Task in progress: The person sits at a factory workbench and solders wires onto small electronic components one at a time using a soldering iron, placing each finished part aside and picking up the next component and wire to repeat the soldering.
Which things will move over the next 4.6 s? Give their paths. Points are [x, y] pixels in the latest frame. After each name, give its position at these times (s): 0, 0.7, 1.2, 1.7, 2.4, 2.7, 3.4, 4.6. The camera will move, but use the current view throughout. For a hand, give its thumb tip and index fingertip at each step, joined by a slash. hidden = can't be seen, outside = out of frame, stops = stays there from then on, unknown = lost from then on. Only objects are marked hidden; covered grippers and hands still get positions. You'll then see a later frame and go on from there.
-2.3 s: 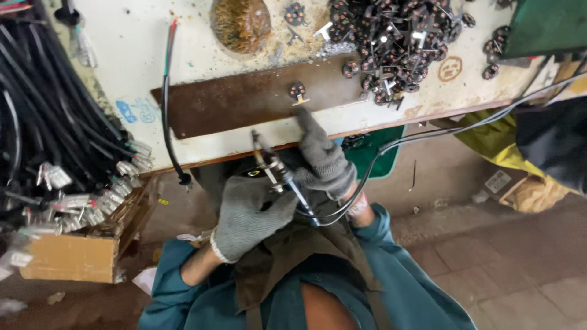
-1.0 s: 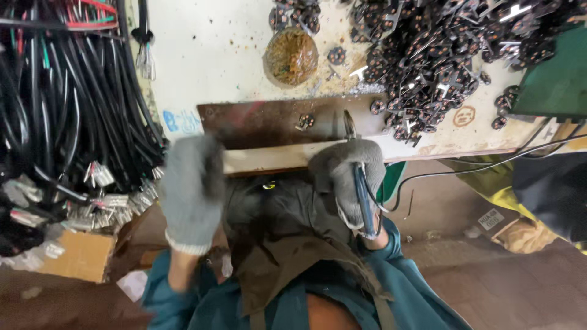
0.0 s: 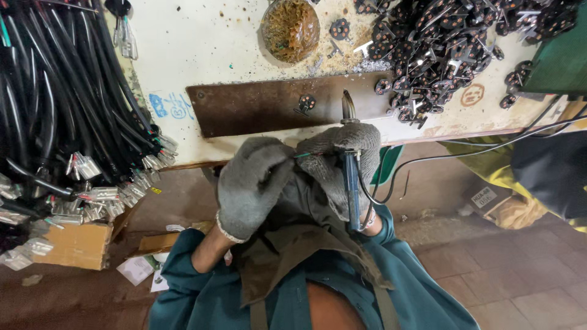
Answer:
blue-handled soldering iron: [350, 159] [350, 160] [342, 190] [314, 212] [378, 224] [377, 219] [381, 197] [346, 172]
black cable with colored wire ends: [268, 176] [274, 167] [233, 208] [187, 233] [287, 242] [287, 242] [316, 225] [265, 172]
left hand: [286, 163]/[282, 152] [295, 163]/[295, 158] [255, 195]/[255, 187] [211, 211]/[207, 204] [267, 189]/[263, 162] [283, 160]/[275, 137] [275, 183]/[284, 168] [291, 165]/[298, 162]
right hand: [299, 157]/[308, 148] [305, 158]/[313, 152] [300, 188]/[312, 186] [286, 198]/[274, 176] [323, 201]/[328, 180] [315, 190]/[322, 172] [315, 177]/[327, 163] [307, 178]/[333, 151]

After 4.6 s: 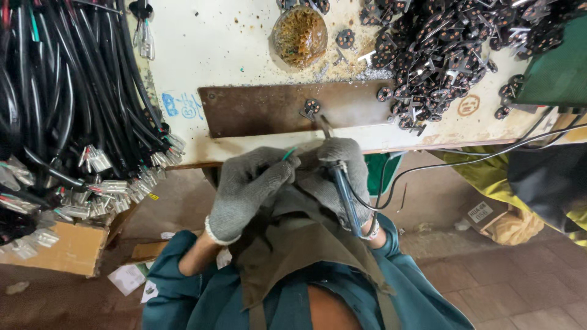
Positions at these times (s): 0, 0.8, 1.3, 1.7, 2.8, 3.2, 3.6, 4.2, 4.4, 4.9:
blue-handled soldering iron: [339, 176] [363, 158] [358, 167] [361, 161] [344, 144] [347, 152] [342, 166] [333, 167] stops
black cable with colored wire ends: [261, 171] [277, 168] [279, 172] [283, 170] [255, 71] [268, 126] [255, 134] stops
round black component with metal T-tab: [312, 107] [312, 107] [312, 107] [312, 107] [303, 109] [295, 105] stops
left hand: [286, 168]/[292, 165] [296, 157]/[294, 151] [296, 169]/[297, 159] [303, 163]/[300, 162] [269, 67]/[261, 66] [285, 119]/[279, 114] [290, 124]/[284, 110] [295, 123]/[288, 114] [297, 126]/[290, 114] [297, 127]/[291, 116]
right hand: [301, 182]/[327, 155] [326, 147]/[326, 145] [311, 164]/[316, 155] [313, 166]/[322, 154] [314, 124]/[321, 104] [313, 143]/[322, 122] [328, 155]/[328, 143] [317, 154]/[318, 148] [316, 156]/[317, 149] [316, 155]/[320, 143]

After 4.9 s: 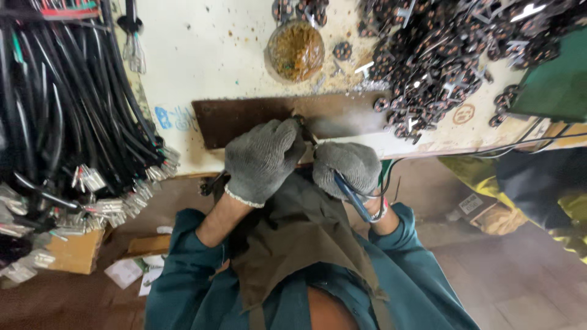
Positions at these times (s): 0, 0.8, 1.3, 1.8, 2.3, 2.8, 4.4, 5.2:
blue-handled soldering iron: [337, 176] [345, 169] [341, 168] [341, 171] [382, 158] [381, 175] [332, 182] [351, 160]
black cable with colored wire ends: [257, 156] [257, 155] [257, 155] [256, 156] [255, 156] [257, 159] [261, 162] [270, 161]
round black component with metal T-tab: [298, 120] [298, 120] [298, 120] [298, 120] [297, 121] [303, 128] [301, 122] [288, 111]
left hand: [299, 139]/[293, 129] [300, 143]/[293, 127] [298, 138]/[292, 128] [301, 145]/[294, 128] [295, 137]/[292, 132] [303, 146]/[299, 134] [299, 129]/[292, 130] [290, 148]/[288, 141]
right hand: [318, 166]/[321, 155] [322, 155]/[325, 153] [322, 157]/[323, 151] [320, 166]/[324, 153] [349, 148]/[358, 140] [346, 147]/[351, 138] [310, 173]/[317, 164] [333, 154]/[328, 138]

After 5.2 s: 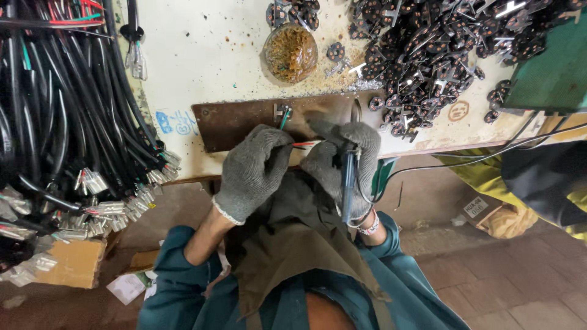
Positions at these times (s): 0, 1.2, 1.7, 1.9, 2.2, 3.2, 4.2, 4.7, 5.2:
blue-handled soldering iron: [350, 160] [349, 168] [358, 163] [361, 164] [363, 166] [333, 162] [339, 153] [343, 180] [328, 184]
black cable with colored wire ends: [270, 161] [262, 152] [259, 161] [274, 162] [280, 161] [275, 163] [264, 153] [258, 156] [258, 157]
round black component with metal T-tab: [285, 112] [293, 128] [286, 123] [300, 129] [293, 119] [301, 137] [302, 127] stops
left hand: [289, 149]/[287, 141] [288, 152]/[287, 150] [288, 159]/[287, 152] [299, 161]/[299, 156] [297, 147]/[290, 143] [297, 166]/[294, 160] [295, 134]/[290, 127] [295, 134]/[291, 128] [297, 143]/[293, 134]
right hand: [332, 155]/[327, 139] [317, 148]/[328, 145] [316, 167]/[322, 153] [319, 153]/[331, 141] [319, 154]/[334, 144] [313, 150]/[321, 144] [305, 144]/[309, 123] [326, 168]/[326, 153] [312, 175]/[316, 167]

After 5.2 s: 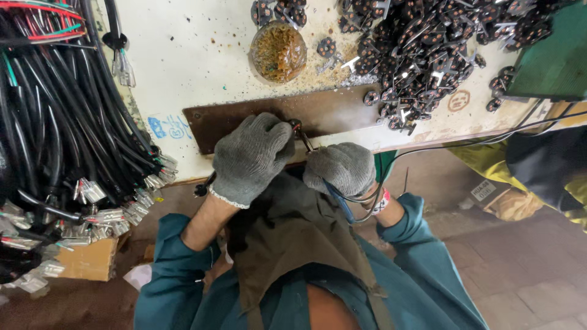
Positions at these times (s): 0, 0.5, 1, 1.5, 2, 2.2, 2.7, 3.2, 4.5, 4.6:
blue-handled soldering iron: [325, 180] [327, 177] [329, 175] [329, 178] [328, 174] [328, 174] [381, 186] [363, 155] [354, 146] [351, 149]
round black component with metal T-tab: [294, 126] [296, 125] [297, 125] [298, 125] [298, 125] [298, 125] [275, 127] stops
round black component with metal T-tab: [371, 98] [371, 98] [371, 98] [371, 98] [371, 98] [371, 98] [371, 98] [335, 113] hidden hidden
left hand: [291, 141]/[286, 133] [289, 140]/[290, 130] [291, 136]/[290, 128] [290, 139]/[291, 130] [292, 134]/[289, 129] [292, 136]/[290, 127] [272, 133]/[269, 131] stops
right hand: [309, 170]/[312, 163] [313, 168]/[312, 158] [312, 170]/[312, 156] [316, 165]/[317, 158] [309, 163]/[313, 157] [310, 161]/[314, 157] [344, 149]/[355, 145] [342, 126]/[354, 130] [336, 131]/[345, 124] [337, 136]/[340, 126]

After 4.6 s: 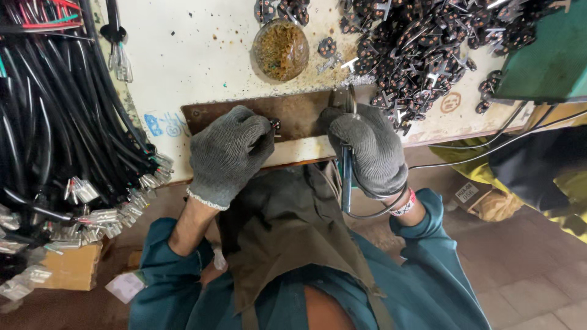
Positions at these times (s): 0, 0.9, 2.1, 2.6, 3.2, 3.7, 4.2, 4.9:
blue-handled soldering iron: [348, 148] [375, 166] hidden [350, 142] [368, 151] [333, 161] [339, 167] [330, 169]
black cable with colored wire ends: [246, 150] [261, 161] hidden hidden hidden hidden hidden hidden
round black component with metal T-tab: [274, 125] [302, 131] hidden hidden hidden hidden hidden hidden
black cable with colored wire ends: hidden hidden hidden hidden [123, 213] [264, 176] [267, 171] [240, 162]
left hand: [269, 133]/[263, 132] [298, 142]/[293, 139] [365, 201]/[395, 155] [116, 120]/[87, 107] [74, 168]/[58, 151] [279, 175]/[279, 166] [277, 173]/[278, 154] [264, 160]/[262, 154]
right hand: [333, 135]/[337, 125] [343, 154]/[355, 145] [334, 124]/[356, 110] [326, 124]/[349, 117] [326, 143]/[333, 133] [341, 128]/[350, 133] [296, 168]/[315, 146] [294, 158]/[307, 144]

